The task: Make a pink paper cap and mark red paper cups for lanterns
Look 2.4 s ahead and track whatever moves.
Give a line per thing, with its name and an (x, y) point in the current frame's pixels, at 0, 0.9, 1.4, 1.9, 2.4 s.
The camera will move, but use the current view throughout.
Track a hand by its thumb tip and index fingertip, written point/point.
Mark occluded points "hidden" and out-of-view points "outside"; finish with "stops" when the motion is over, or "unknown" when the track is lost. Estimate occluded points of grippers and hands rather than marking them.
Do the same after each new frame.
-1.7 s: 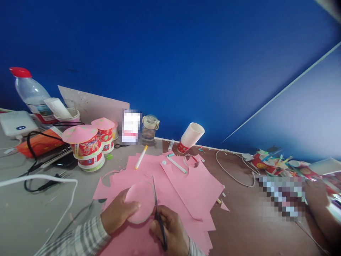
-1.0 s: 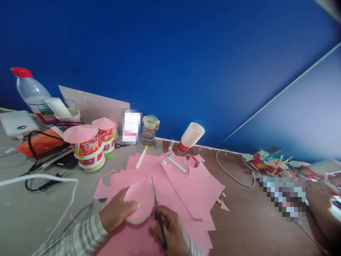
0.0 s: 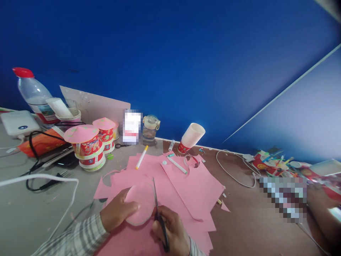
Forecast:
pink paper circle: (140, 204) (139, 203) (137, 199) (139, 193) (141, 195)
left hand: (140, 205)/(148, 192) (138, 204)/(145, 190) (135, 194)/(142, 180) (145, 200)/(142, 217) (147, 203)/(143, 222)

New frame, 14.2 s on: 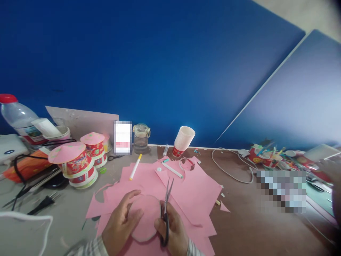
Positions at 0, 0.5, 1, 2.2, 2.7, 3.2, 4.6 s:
pink paper circle: (144, 218) (144, 216) (145, 234) (142, 215) (142, 220) stops
black-handled scissors: (166, 212) (163, 212) (164, 212) (162, 216) (162, 216) (161, 219) (161, 219)
right hand: (154, 221)/(155, 210) (150, 227)/(154, 213) (155, 223)/(157, 209) (153, 227)/(153, 215) (155, 228)/(153, 221) (155, 236)/(158, 235) (156, 236)/(155, 229)

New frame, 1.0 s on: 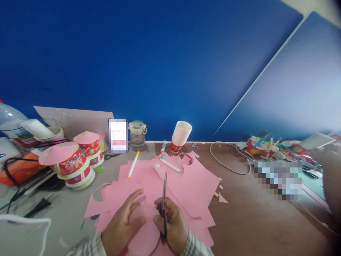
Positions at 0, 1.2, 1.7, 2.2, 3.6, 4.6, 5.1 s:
pink paper circle: (144, 230) (140, 212) (140, 216) stops
black-handled scissors: (163, 208) (161, 211) (161, 211) (160, 215) stops
right hand: (154, 218)/(155, 205) (152, 222)/(152, 211) (154, 224)/(152, 217) (155, 231)/(158, 229) (155, 231)/(154, 225) stops

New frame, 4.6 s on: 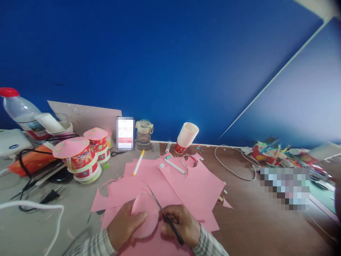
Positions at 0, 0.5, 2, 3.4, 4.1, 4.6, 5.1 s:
left hand: (149, 214)/(152, 207) (149, 214)/(152, 207) (147, 214)/(151, 199) (145, 209)/(148, 194) stops
right hand: (159, 230)/(159, 225) (159, 230)/(159, 225) (162, 220)/(161, 217) unknown

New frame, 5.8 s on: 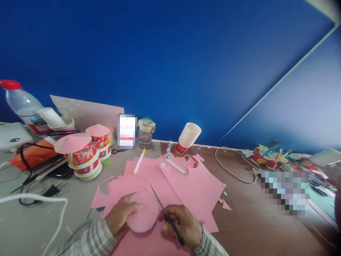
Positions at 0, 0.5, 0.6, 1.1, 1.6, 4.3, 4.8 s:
pink paper circle: (142, 211) (143, 214) (143, 214) (143, 213) (143, 214) hidden (139, 194)
black-handled scissors: (166, 215) (166, 215) (165, 216) (165, 216) (165, 216) (165, 200) (162, 198)
right hand: (162, 229)/(160, 223) (162, 230)/(160, 225) (161, 229)/(160, 224) (163, 231)/(160, 226) (162, 231)/(160, 226) (161, 209)/(161, 198) (159, 205)/(162, 190)

